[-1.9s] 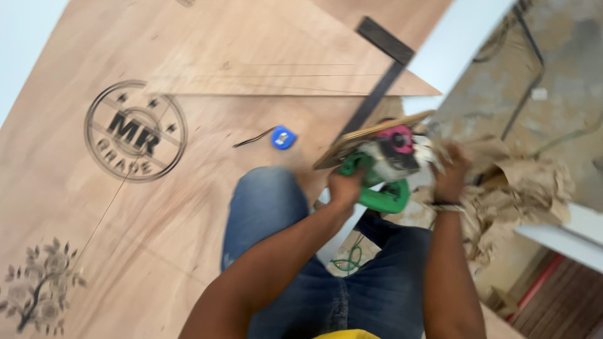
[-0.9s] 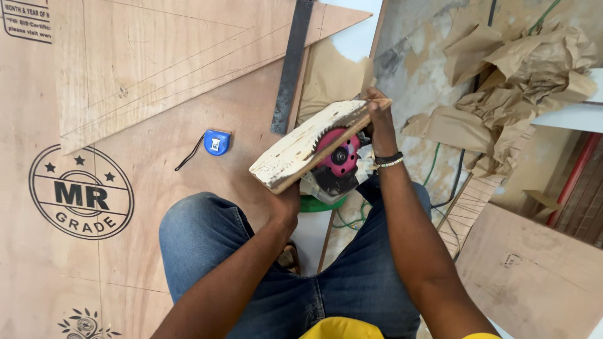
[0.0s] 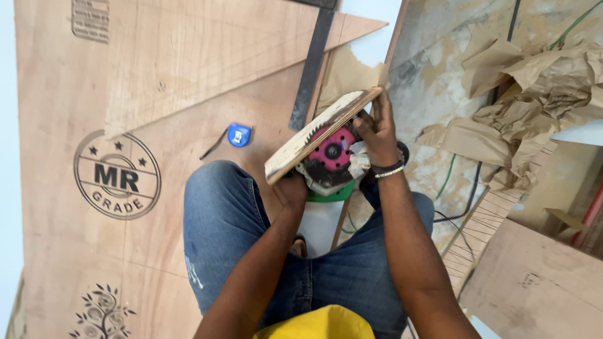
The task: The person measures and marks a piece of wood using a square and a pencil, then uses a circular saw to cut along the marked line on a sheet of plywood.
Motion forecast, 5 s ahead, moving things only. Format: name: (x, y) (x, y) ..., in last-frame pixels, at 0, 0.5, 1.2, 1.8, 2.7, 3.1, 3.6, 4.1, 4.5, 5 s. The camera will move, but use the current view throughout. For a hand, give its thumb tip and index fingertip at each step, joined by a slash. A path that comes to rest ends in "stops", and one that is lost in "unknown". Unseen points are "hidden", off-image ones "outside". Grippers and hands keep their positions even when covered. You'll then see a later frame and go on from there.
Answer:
green circular saw: (328, 149) (330, 154) (330, 152) (327, 150) (365, 155) (487, 127) (460, 120) (441, 108) (426, 110) (431, 105)
left hand: (296, 167)/(292, 164) (296, 170)/(294, 167) (292, 168)/(292, 166) (292, 168)/(290, 164) (340, 170)/(328, 157) (500, 148)/(498, 126) (471, 139)/(465, 118) (448, 132)/(443, 123) (363, 49)/(357, 46) (312, 42)/(291, 13)
right hand: (356, 119)/(379, 84) (368, 114)/(383, 95) (367, 111)/(381, 94) (404, 141)/(369, 118) (440, 162)/(402, 143) (524, 142)/(509, 125) (488, 148)/(466, 141) (445, 122)/(442, 121) (418, 114)/(418, 113) (421, 104)/(437, 94)

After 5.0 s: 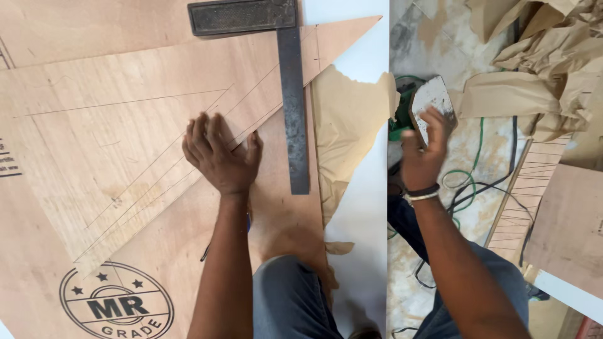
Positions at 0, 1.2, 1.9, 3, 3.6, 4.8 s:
triangular plywood piece with white back: (151, 127) (151, 127) (133, 82) (106, 51) (102, 60) (101, 106)
black metal try square: (290, 66) (290, 66) (288, 19) (272, 8) outside outside
torn brown paper sheet: (347, 127) (363, 267) hidden hidden hidden hidden
left hand: (251, 131)/(215, 114) (240, 119)/(201, 96) (228, 109)/(189, 72) outside outside outside
right hand: (404, 138)/(419, 121) (339, 218)/(346, 220) (292, 124)/(319, 97) (318, 1)/(309, 16) (322, 2)/(310, 19) (419, 120)/(408, 118)

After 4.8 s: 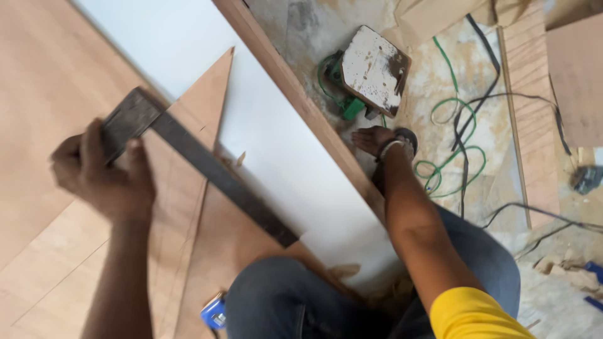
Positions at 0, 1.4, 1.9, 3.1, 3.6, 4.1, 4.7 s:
green circular saw: (366, 75) (322, 146) (293, 162) (277, 158) (275, 157) (273, 154) (264, 147)
black metal try square: (179, 139) (212, 147) (227, 163) (236, 167) hidden hidden (230, 164)
left hand: (132, 145)/(100, 131) (165, 153)/(131, 145) (170, 156)/(138, 151) (176, 156)/(162, 156) unknown
right hand: (384, 110)/(374, 114) (400, 177)/(361, 158) (346, 203)/(322, 181) (333, 183)/(311, 169) (337, 177)/(315, 170) (335, 173)/(312, 164) (330, 163)/(307, 157)

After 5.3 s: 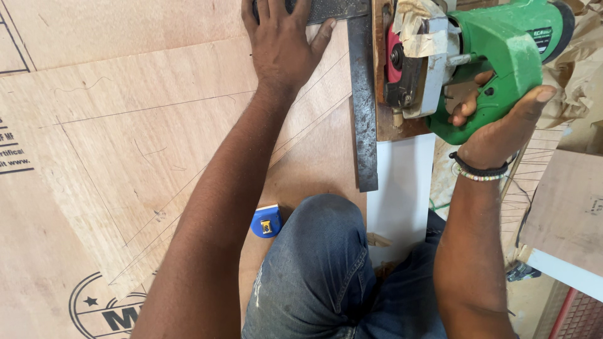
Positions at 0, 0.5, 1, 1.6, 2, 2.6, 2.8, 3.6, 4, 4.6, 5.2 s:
green circular saw: (462, 58) (463, 49) (450, 33) (525, 28) (463, 68) (460, 93) (471, 113) stops
triangular plywood piece with white back: (158, 132) (158, 132) (158, 132) (158, 132) (158, 132) (158, 132) (158, 132) (180, 112) (184, 149) (186, 100) (165, 74)
black metal try square: (362, 70) (355, 62) (370, 51) (419, 9) (386, 12) (399, 1) (439, 3) outside outside hidden hidden
blue tape measure: (266, 222) (266, 222) (266, 222) (266, 222) (266, 222) (266, 222) (266, 222) (266, 222) (266, 222) (320, 188) (368, 158)
left hand: (331, 21)/outside (331, 23)/outside (325, 20)/outside outside outside outside (328, 5)/outside (152, 242)/(73, 240) (167, 277)/(110, 273) (203, 232)/(142, 222) (222, 196)/(167, 190)
right hand: (556, 105)/(481, 93) (555, 90)/(486, 78) (557, 37)/(489, 27) outside/(598, 27) (516, 93)/(507, 89) (474, 109)/(466, 103) (487, 133)/(480, 125) (352, 169)/(370, 159) (246, 141)/(261, 147) (266, 206)/(281, 175) (345, 186)/(363, 167)

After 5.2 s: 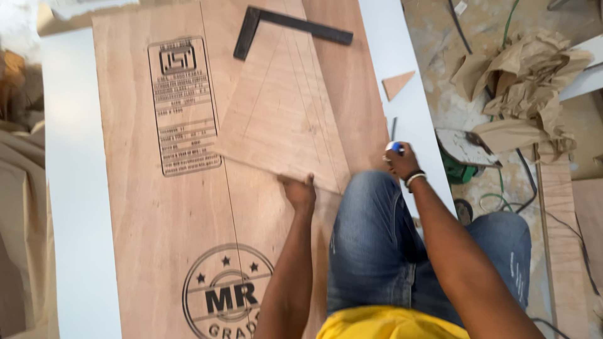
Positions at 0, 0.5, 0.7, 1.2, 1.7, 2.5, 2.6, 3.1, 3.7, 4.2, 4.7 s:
triangular plywood piece with white back: (281, 118) (291, 108) (291, 108) (291, 108) (291, 108) (310, 126) (311, 128) (313, 135) stops
black metal try square: (283, 22) (283, 22) (283, 22) (283, 22) (283, 22) (283, 22) (283, 22) (283, 22) (283, 22) (283, 22) (234, 28)
blue tape measure: (396, 150) (420, 167) (407, 154) (374, 86) (374, 96) (374, 96) (374, 96) (377, 103) (361, 91) (247, 144) (247, 144)
left hand: (312, 175)/(279, 176) (297, 169)/(278, 165) (279, 166)/(256, 164) (281, 156)/(262, 151) (280, 158)/(256, 155) (287, 173)/(258, 167) (283, 171)/(259, 169) (285, 172)/(257, 162) (288, 169)/(260, 160) stops
right hand: (385, 152)/(393, 145) (408, 172)/(418, 158) (396, 157)/(409, 137) (364, 83)/(372, 61) (369, 132)/(379, 115) (395, 167)/(401, 153) (396, 168)/(402, 154) (365, 124)/(377, 91) (339, 90)/(342, 82) (283, 77)/(288, 60) (273, 92)/(281, 87)

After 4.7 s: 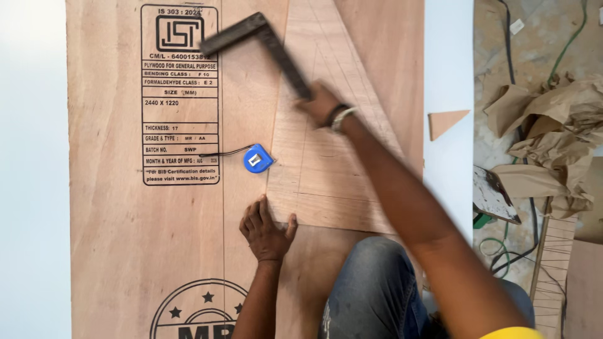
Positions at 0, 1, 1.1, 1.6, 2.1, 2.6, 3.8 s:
triangular plywood piece with white back: (325, 146) (334, 134) (356, 134) (231, 149) (307, 130) (365, 122) (330, 136)
left hand: (293, 215)/(262, 197) (301, 226)/(270, 220) (328, 245)/(294, 224) (232, 270)/(250, 267) (324, 259)/(335, 237) outside/(392, 330) (305, 196)/(290, 188)
right hand: (294, 104)/(307, 98) (452, 234)/(457, 228) (516, 247)/(510, 236) outside (405, 246)/(394, 234) (444, 200)/(433, 187) (424, 171)/(438, 153)

